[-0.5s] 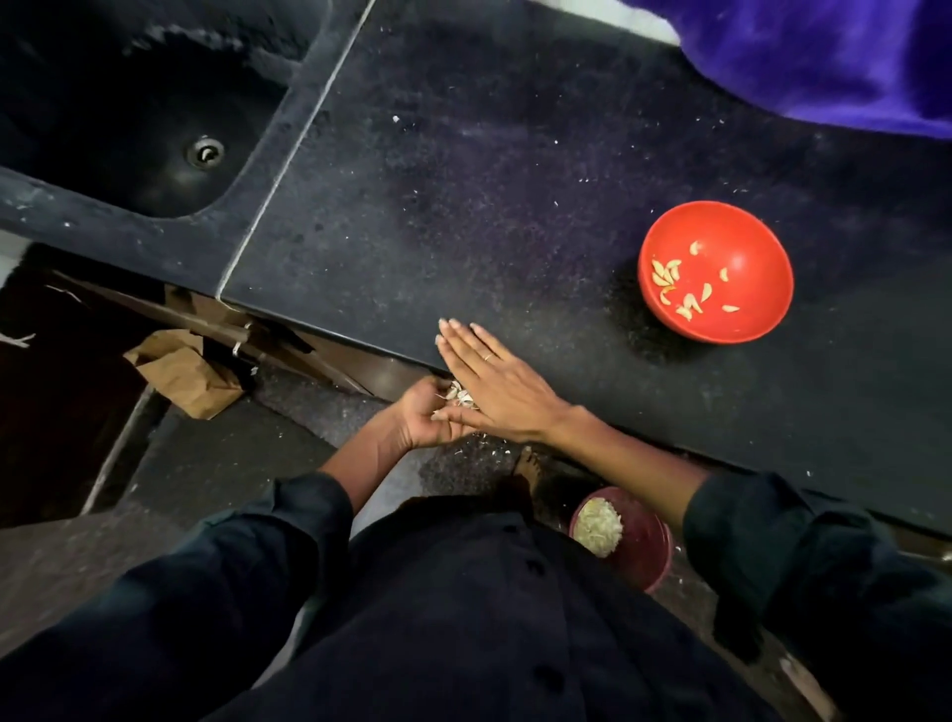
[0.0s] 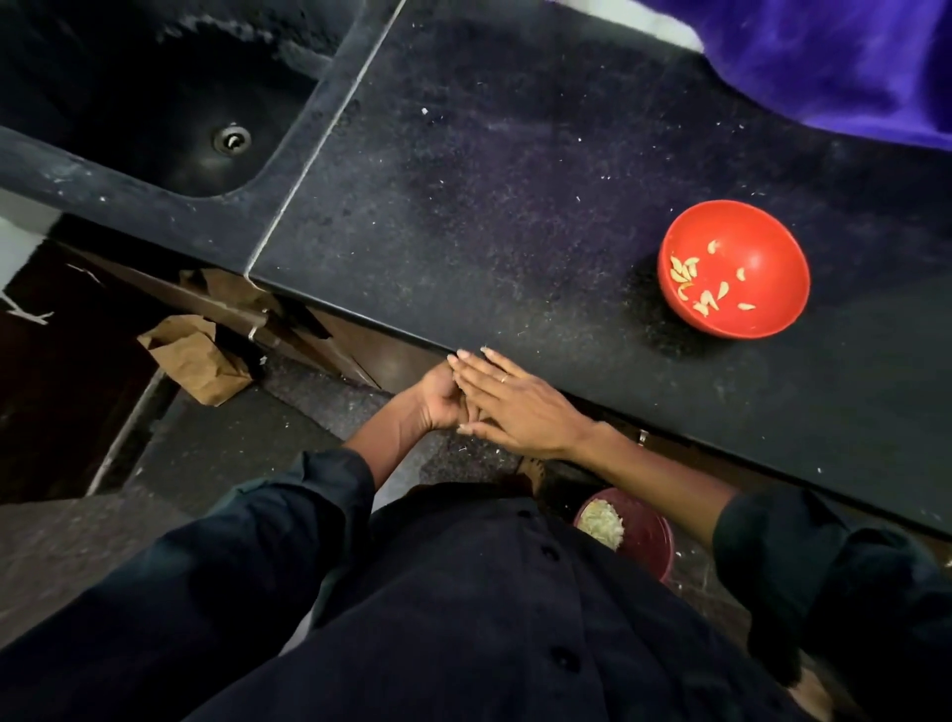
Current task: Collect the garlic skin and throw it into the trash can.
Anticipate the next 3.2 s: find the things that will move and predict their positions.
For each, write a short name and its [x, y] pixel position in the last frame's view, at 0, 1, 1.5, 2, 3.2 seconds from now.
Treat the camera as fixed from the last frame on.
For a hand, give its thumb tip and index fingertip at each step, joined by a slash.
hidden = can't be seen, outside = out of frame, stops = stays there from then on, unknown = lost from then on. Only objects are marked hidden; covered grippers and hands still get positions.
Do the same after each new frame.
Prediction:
bunch of white garlic skins: [478, 382] [478, 384] [471, 384] [474, 399] [620, 614]
left hand: [471, 361]/[501, 378] [478, 372]/[512, 382] [473, 368]/[504, 377] [484, 381]/[503, 382] [628, 607]/[642, 611]
right hand: [459, 423]/[457, 367] [474, 433]/[487, 359] [461, 426]/[476, 356] [481, 395]/[467, 382] [697, 627]/[683, 607]

